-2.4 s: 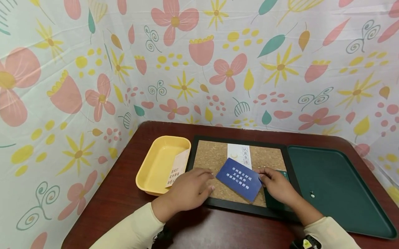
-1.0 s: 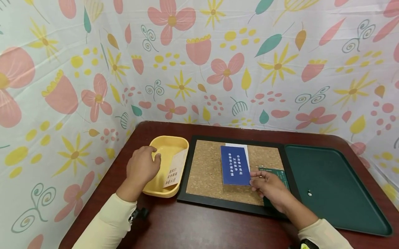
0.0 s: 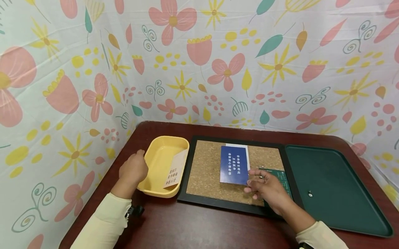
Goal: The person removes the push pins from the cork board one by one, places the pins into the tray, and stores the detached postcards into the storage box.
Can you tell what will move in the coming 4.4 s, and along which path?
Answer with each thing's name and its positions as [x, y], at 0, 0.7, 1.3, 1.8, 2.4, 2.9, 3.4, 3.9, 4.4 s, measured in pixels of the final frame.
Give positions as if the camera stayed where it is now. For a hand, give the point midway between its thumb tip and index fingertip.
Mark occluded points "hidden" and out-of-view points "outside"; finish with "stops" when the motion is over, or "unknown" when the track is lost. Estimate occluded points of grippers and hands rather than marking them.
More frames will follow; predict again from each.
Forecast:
blue postcard: [234, 165] [233, 167] [232, 167] [229, 167] [225, 166] [222, 167] [219, 167] [216, 167] [212, 167]
right hand: [255, 177] [254, 178] [252, 179] [249, 179] [245, 179] [243, 179] [240, 180] [236, 180] [232, 180]

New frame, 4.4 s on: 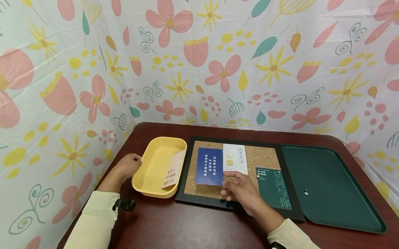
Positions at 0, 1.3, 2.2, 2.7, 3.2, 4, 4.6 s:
blue postcard: [209, 167] [201, 169] [195, 168] [192, 168] [189, 168] [183, 168] [180, 168]
right hand: [229, 179] [221, 180] [215, 180] [211, 179] [208, 179] [203, 178] [199, 177]

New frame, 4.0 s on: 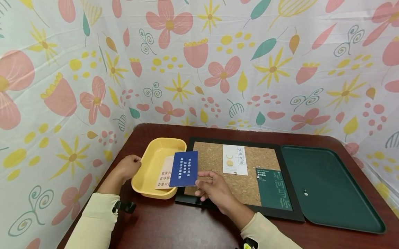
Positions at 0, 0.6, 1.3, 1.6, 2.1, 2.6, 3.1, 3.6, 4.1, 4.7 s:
blue postcard: [184, 169] [180, 169] [179, 168] [178, 168] [165, 173] stops
left hand: [147, 161] [147, 161] [147, 161] [147, 161] [147, 161] [147, 162] [148, 162] [148, 158] [163, 152] [181, 156]
right hand: [203, 179] [199, 177] [196, 178] [194, 177] [194, 177] [196, 178] [199, 178] [207, 175] [217, 172] [226, 170]

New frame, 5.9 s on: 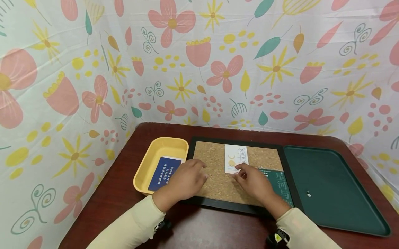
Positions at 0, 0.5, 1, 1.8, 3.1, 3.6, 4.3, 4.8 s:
left hand: [213, 171] [224, 175] [232, 180] unknown

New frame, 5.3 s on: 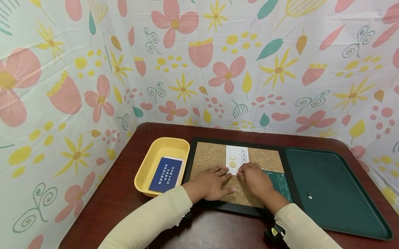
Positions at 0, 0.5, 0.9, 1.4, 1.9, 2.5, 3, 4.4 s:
small metal push pin: [239, 172] [245, 172] [251, 173] [258, 174] [265, 175] [271, 175] [277, 177] [289, 179]
right hand: [245, 174] [252, 174] [258, 176] [265, 177] [272, 177] [277, 178] [283, 179] [296, 181]

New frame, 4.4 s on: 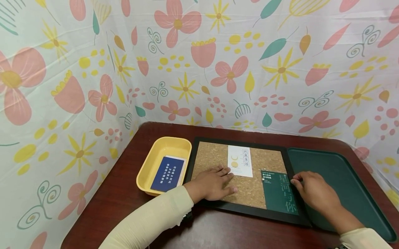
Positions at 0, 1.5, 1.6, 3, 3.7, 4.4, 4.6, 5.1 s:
small metal push pin: [292, 180] [299, 181] [299, 181] hidden hidden [304, 186] stops
right hand: [299, 182] [307, 184] [307, 184] [290, 177] [277, 173] [263, 176] [261, 177] [258, 174]

